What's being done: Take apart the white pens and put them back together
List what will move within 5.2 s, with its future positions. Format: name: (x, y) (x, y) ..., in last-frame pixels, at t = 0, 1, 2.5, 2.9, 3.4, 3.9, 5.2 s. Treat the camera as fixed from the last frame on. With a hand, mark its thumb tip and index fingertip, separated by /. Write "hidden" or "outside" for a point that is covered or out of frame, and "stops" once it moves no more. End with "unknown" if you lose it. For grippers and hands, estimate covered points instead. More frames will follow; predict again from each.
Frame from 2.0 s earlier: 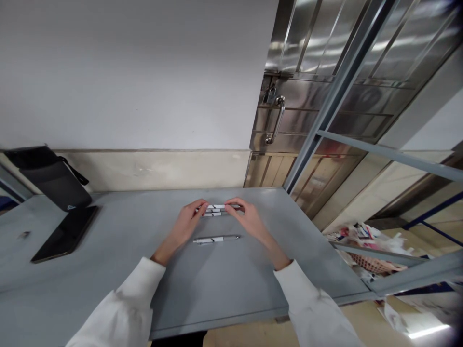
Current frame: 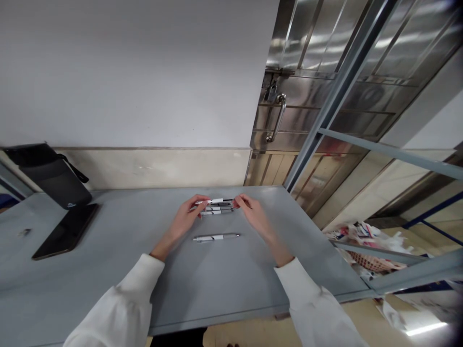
black ink refill: (228, 200) (236, 187) (239, 193) (239, 193) (238, 194) (228, 200) (227, 197)
right hand: (237, 196)/(234, 205) (249, 189)/(246, 189) (259, 186)/(253, 204) (258, 186)/(253, 204) (255, 186)/(251, 204) (236, 197)/(234, 205) (239, 195)/(237, 195)

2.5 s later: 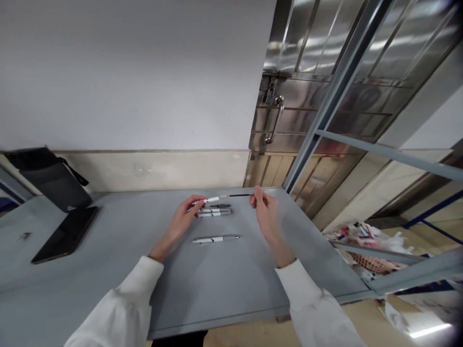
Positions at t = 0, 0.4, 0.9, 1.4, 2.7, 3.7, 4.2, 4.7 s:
white pen: (210, 200) (210, 200) (210, 200) (214, 203) (212, 200) (217, 206) stops
black ink refill: (238, 195) (238, 195) (237, 196) (228, 201) (226, 199) hidden hidden hidden
left hand: (204, 202)/(207, 201) (204, 201)/(207, 201) (204, 201)/(208, 201) (208, 204)/(211, 203) (205, 201)/(207, 199) (209, 205)/(212, 204) stops
right hand: (257, 187)/(252, 205) (256, 187)/(252, 205) (254, 187)/(250, 206) (235, 199)/(234, 206) (238, 196)/(236, 197) (232, 199)/(230, 202) (230, 203)/(227, 202) (230, 203)/(227, 202)

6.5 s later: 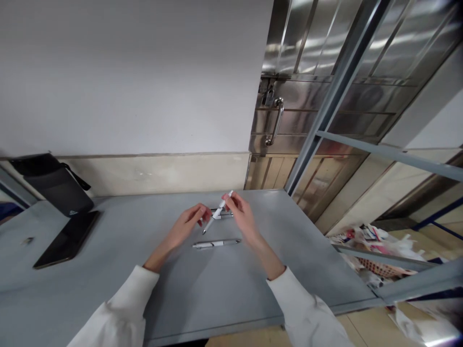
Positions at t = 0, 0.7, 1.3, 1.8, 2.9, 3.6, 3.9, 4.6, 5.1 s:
white pen: (218, 211) (222, 209) (234, 206) (238, 209) (242, 204) stops
left hand: (205, 208)/(208, 217) (122, 213)/(116, 205) (151, 206)/(147, 198) (195, 206)/(202, 206) (196, 213)/(205, 216) stops
right hand: (223, 195)/(223, 202) (231, 192)/(227, 198) (240, 188)/(236, 194) (252, 186)/(253, 200) (257, 185)/(254, 197) (260, 185)/(256, 196) (258, 186)/(254, 194) stops

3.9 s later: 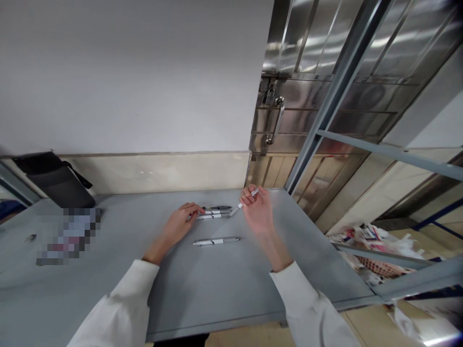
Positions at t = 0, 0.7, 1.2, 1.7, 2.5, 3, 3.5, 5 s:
white pen: (243, 202) (243, 203) (243, 203) (215, 210) (214, 230) (215, 238) (214, 238) (218, 238)
left hand: (197, 212)/(205, 215) (197, 212)/(205, 215) (199, 212)/(207, 216) (213, 216)/(214, 206) (204, 232)/(202, 234) (203, 239)/(201, 240) (203, 247)/(204, 242) (218, 248)/(222, 239)
right hand: (258, 184)/(255, 193) (258, 184)/(256, 191) (257, 183)/(252, 191) (219, 206)/(218, 210) (227, 230)/(227, 233) (227, 235)/(227, 237) (229, 244)/(227, 240) (224, 217)/(223, 222)

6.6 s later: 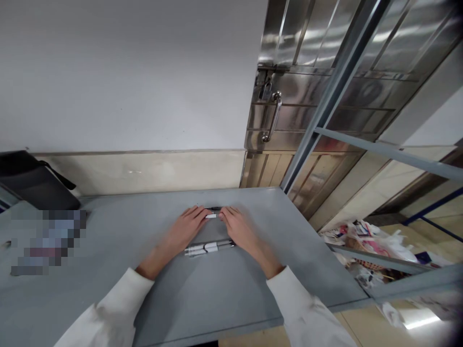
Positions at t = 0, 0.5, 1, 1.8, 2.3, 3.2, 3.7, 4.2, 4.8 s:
white pen: (211, 216) (212, 214) (213, 215) (210, 214) (211, 213) (206, 211) (202, 208) stops
left hand: (207, 219)/(211, 217) (198, 221)/(210, 218) (201, 216)/(208, 218) (200, 215)/(204, 218) (205, 216)/(210, 215) (200, 211)/(209, 210) (198, 209)/(208, 207) (198, 209)/(208, 208) (199, 208)/(204, 202)
right hand: (221, 215)/(218, 221) (223, 212)/(218, 219) (220, 215)/(218, 217) (219, 213)/(216, 214) (218, 214)/(216, 212) (215, 210)/(213, 208) (225, 200)/(223, 201) (227, 198)/(224, 201) (226, 198)/(224, 208)

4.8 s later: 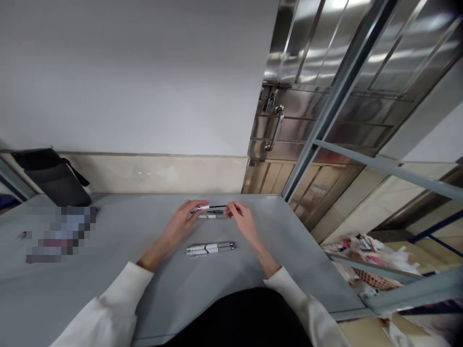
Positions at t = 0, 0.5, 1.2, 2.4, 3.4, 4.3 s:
right hand: (228, 201)/(225, 212) (234, 201)/(233, 201) (233, 200)/(230, 207) (232, 203)/(232, 203) (225, 206)/(224, 210) (234, 201)/(231, 202)

